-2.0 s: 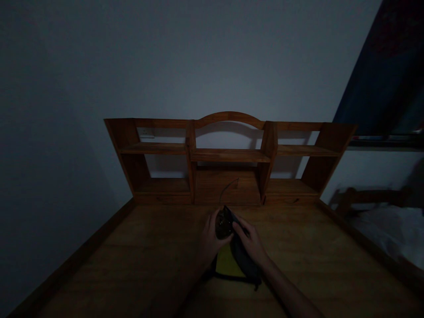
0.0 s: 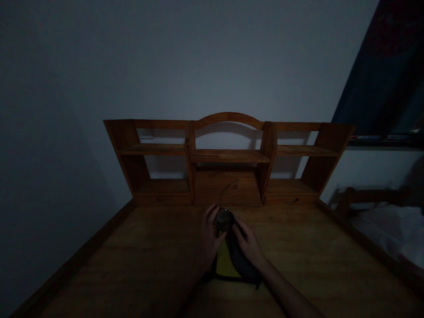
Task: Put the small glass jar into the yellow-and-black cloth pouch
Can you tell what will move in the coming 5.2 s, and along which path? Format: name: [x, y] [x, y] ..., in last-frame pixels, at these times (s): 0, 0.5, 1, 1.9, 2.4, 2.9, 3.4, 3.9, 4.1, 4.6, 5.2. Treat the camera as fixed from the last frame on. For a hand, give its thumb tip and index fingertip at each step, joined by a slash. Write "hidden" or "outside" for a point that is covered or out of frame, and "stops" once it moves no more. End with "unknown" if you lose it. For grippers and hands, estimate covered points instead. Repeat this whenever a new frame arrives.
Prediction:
small glass jar: [223, 221] [222, 222] [220, 221] [216, 220] [213, 222] [211, 218] [208, 217] [215, 218] stops
left hand: [224, 227]/[218, 208] [221, 229]/[221, 210] [230, 232]/[217, 211] [217, 217]/[216, 211] [213, 216]/[213, 211] [211, 216]/[208, 210] [215, 216]/[206, 208] [221, 219]/[212, 207] [222, 219]/[213, 209] [227, 224]/[213, 208] [228, 226]/[210, 208]

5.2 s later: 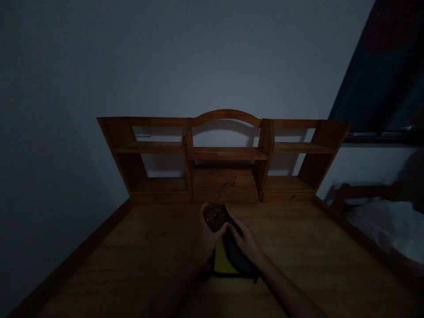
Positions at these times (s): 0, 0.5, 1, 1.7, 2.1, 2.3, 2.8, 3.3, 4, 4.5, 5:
yellow and dark gray cloth pouch: [231, 249] [231, 249] [231, 250] [231, 250] [231, 250] [232, 254] [227, 246] [230, 236] [226, 241] [226, 245] [228, 249]
left hand: [226, 223]/[208, 206] [226, 225]/[211, 205] [225, 224]/[210, 207] [226, 225]/[211, 208] [226, 226]/[211, 208] [226, 227]/[211, 210] [228, 226]/[214, 209] [228, 231]/[216, 207] [216, 220]/[213, 212] [217, 220]/[217, 212] [218, 220]/[217, 216]
right hand: [231, 226]/[227, 211] [231, 225]/[227, 210] [230, 226]/[227, 209] [231, 226]/[228, 209] [230, 226]/[228, 209] [231, 228]/[228, 213] [231, 232]/[232, 218] [233, 224]/[232, 214] [231, 227]/[231, 213] [229, 225]/[228, 212] [231, 226]/[229, 220]

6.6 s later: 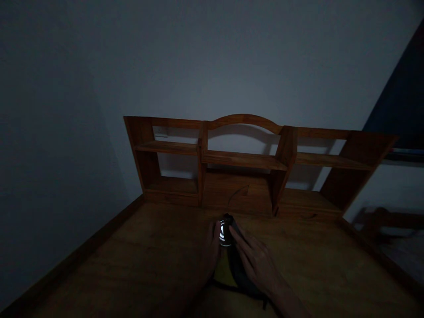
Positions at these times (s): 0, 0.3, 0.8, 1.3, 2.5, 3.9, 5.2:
small glass jar: hidden [231, 235] [229, 233] [221, 226] [234, 239] [236, 240] [243, 243]
yellow and dark gray cloth pouch: [236, 264] [241, 263] [239, 264] [238, 261] [245, 275] [241, 278] [238, 278]
right hand: [242, 250]/[233, 229] [242, 242]/[243, 222] [239, 240]/[241, 226] [243, 236]/[237, 230] [247, 242]/[244, 239] [236, 244]/[233, 238] [249, 246]/[247, 233]

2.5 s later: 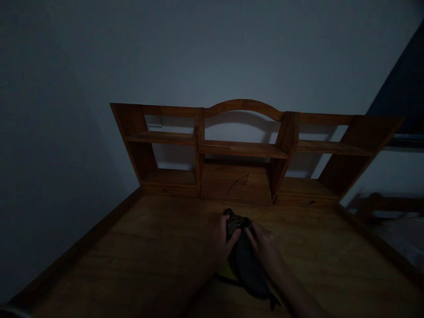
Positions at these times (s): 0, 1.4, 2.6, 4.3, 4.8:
small glass jar: [234, 227] [236, 228] [243, 231] [249, 231] [248, 230]
yellow and dark gray cloth pouch: [245, 261] [242, 264] [239, 263] [234, 234] [232, 236]
left hand: [237, 229]/[232, 219] [237, 231]/[230, 218] [237, 243]/[237, 212] [226, 233]/[240, 227] [226, 232]/[234, 221]
right hand: [247, 229]/[244, 227] [237, 232]/[233, 227] [249, 233]/[247, 221] [254, 235]/[249, 219] [252, 230]/[248, 221]

